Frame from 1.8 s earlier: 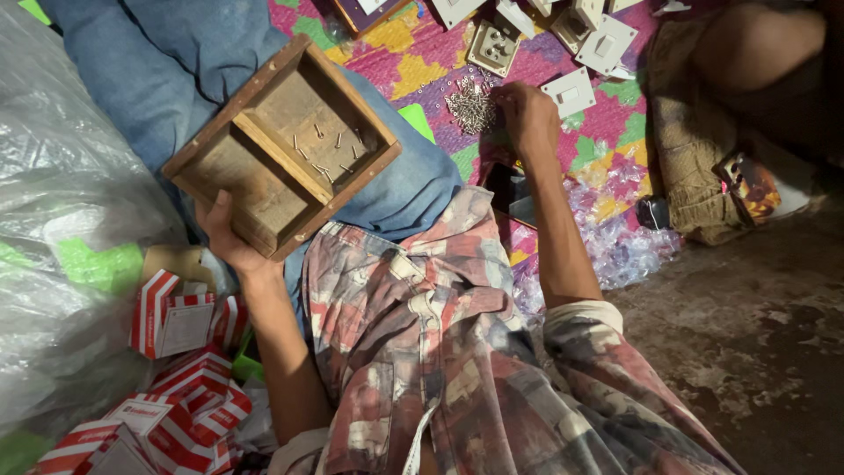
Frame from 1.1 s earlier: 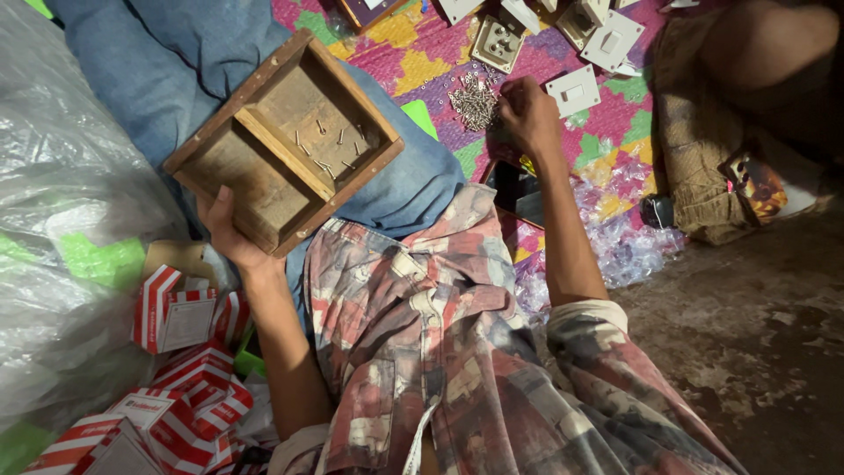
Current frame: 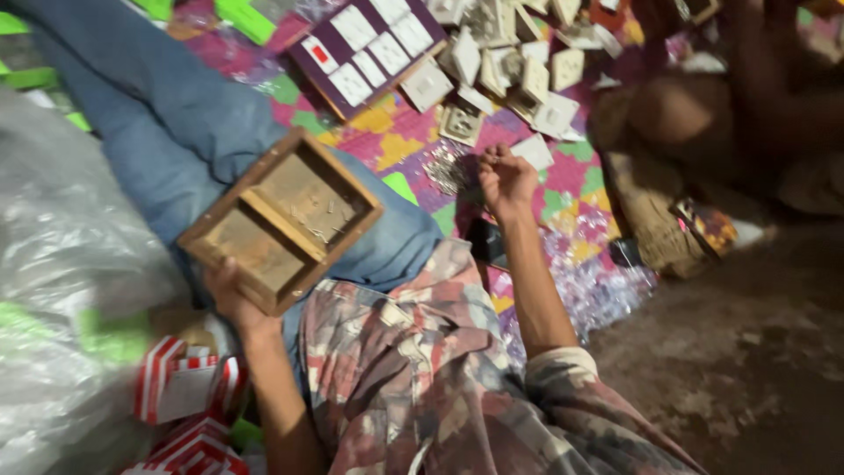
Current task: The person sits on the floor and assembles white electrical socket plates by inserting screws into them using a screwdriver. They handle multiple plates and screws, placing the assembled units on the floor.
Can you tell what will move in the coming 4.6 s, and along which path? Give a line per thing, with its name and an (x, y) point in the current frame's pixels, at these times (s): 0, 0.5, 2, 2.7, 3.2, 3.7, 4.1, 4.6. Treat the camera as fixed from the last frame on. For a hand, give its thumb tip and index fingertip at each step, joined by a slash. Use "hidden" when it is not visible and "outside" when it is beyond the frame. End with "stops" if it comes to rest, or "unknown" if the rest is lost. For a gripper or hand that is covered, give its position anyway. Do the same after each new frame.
right hand: (507, 157)/(501, 149) (489, 178)/(489, 179) (454, 183)/(452, 184) (432, 184)/(436, 180) (487, 154)/(474, 150) (437, 173)/(440, 166) (470, 151)/(472, 156) (449, 172)/(458, 171)

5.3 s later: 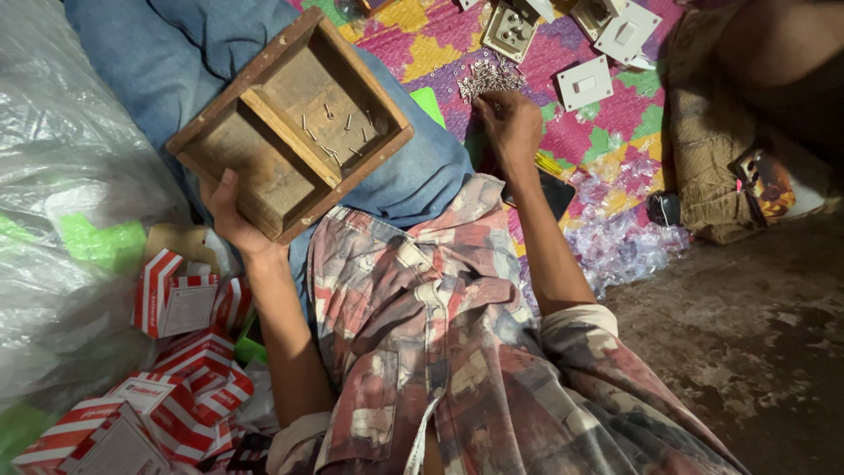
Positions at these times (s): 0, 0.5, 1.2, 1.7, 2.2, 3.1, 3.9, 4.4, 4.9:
right hand: (478, 101)/(487, 94) (534, 88)/(531, 93) (473, 116)/(481, 105) (521, 81)/(523, 95) (498, 80)/(495, 83) (534, 95)/(529, 101) (485, 91)/(487, 75) (488, 85)/(483, 68) (480, 84)/(478, 77)

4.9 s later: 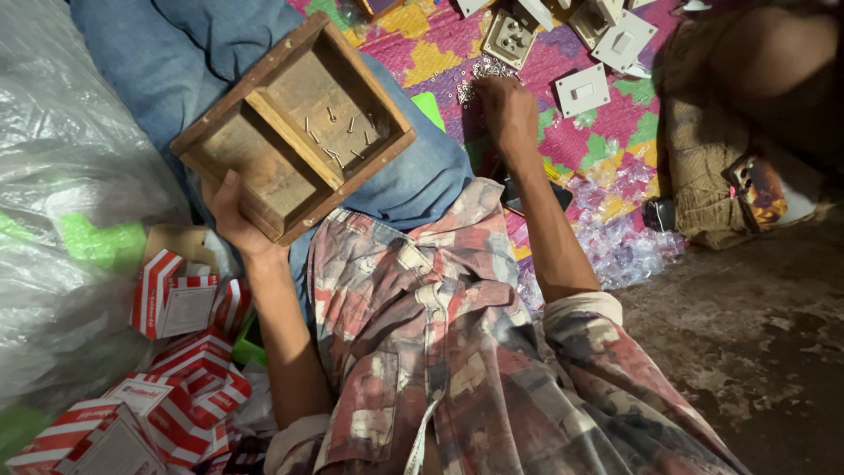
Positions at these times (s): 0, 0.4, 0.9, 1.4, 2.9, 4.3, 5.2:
right hand: (479, 88)/(476, 81) (519, 108)/(512, 109) (488, 63)/(490, 63) (488, 72)/(491, 70) (484, 82)/(491, 81) (409, 144)/(395, 90) (466, 142)/(469, 99)

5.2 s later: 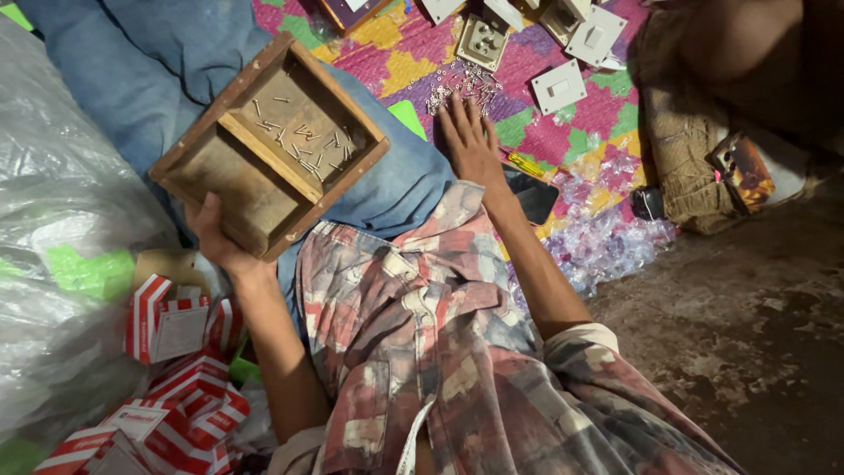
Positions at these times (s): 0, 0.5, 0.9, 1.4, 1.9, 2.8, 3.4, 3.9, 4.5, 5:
wooden two-compartment tray: (269, 148) (269, 149) (268, 151) (268, 151) (269, 151) (322, 51) hidden hidden hidden hidden
pile of small metal screws: (462, 88) (462, 94) (440, 104) stops
left hand: (208, 200)/(193, 156) (212, 201)/(199, 157) (209, 204)/(197, 156) (209, 202)/(195, 158) (211, 203)/(197, 156) (222, 191)/(215, 159) stops
right hand: (446, 148)/(445, 107) (436, 147)/(440, 101) (459, 134)/(481, 98) (474, 122)/(479, 110) (458, 102)/(470, 100) (495, 92)/(484, 84) (450, 105)/(456, 102) (480, 92)/(480, 95) (452, 110)/(447, 87) (461, 101)/(467, 91)

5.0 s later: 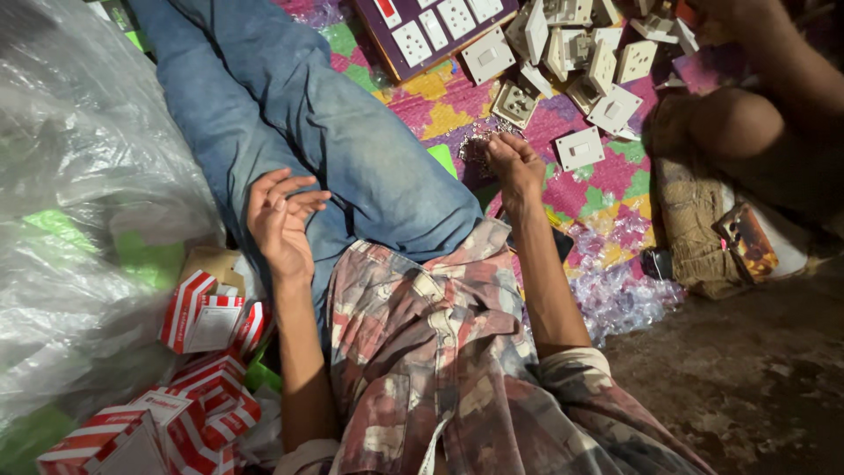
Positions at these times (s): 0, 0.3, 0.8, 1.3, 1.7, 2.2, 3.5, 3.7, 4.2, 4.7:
right hand: (497, 145)/(503, 137) (499, 148)/(505, 143) (474, 56)/(460, 51) outside (505, 121)/(502, 113) (484, 152)/(487, 151) (486, 146)/(491, 143) (496, 145)/(500, 142) (536, 138)/(528, 141) (483, 144)/(488, 132)

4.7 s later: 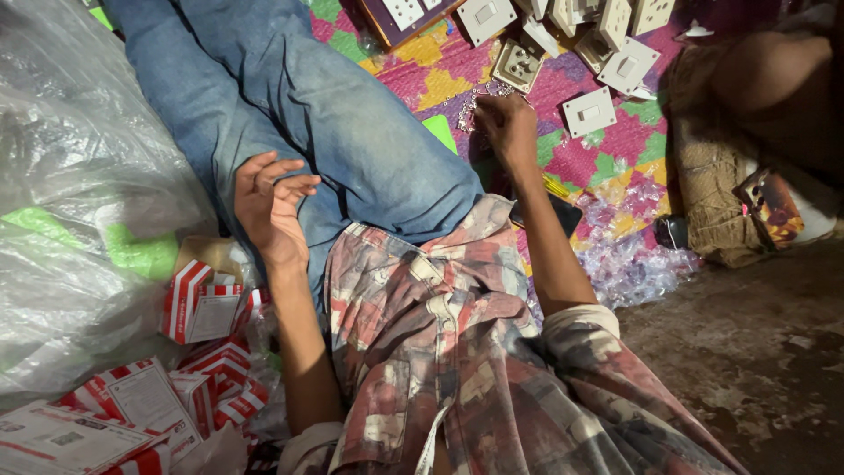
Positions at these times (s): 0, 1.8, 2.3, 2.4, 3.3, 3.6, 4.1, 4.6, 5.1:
right hand: (478, 112)/(482, 98) (479, 114)/(477, 107) (481, 119)/(485, 111) (483, 117)/(489, 110) (474, 137)/(510, 98) (477, 123)/(495, 88) (464, 127)/(493, 82) (453, 103)/(459, 94) (459, 79)/(472, 94)

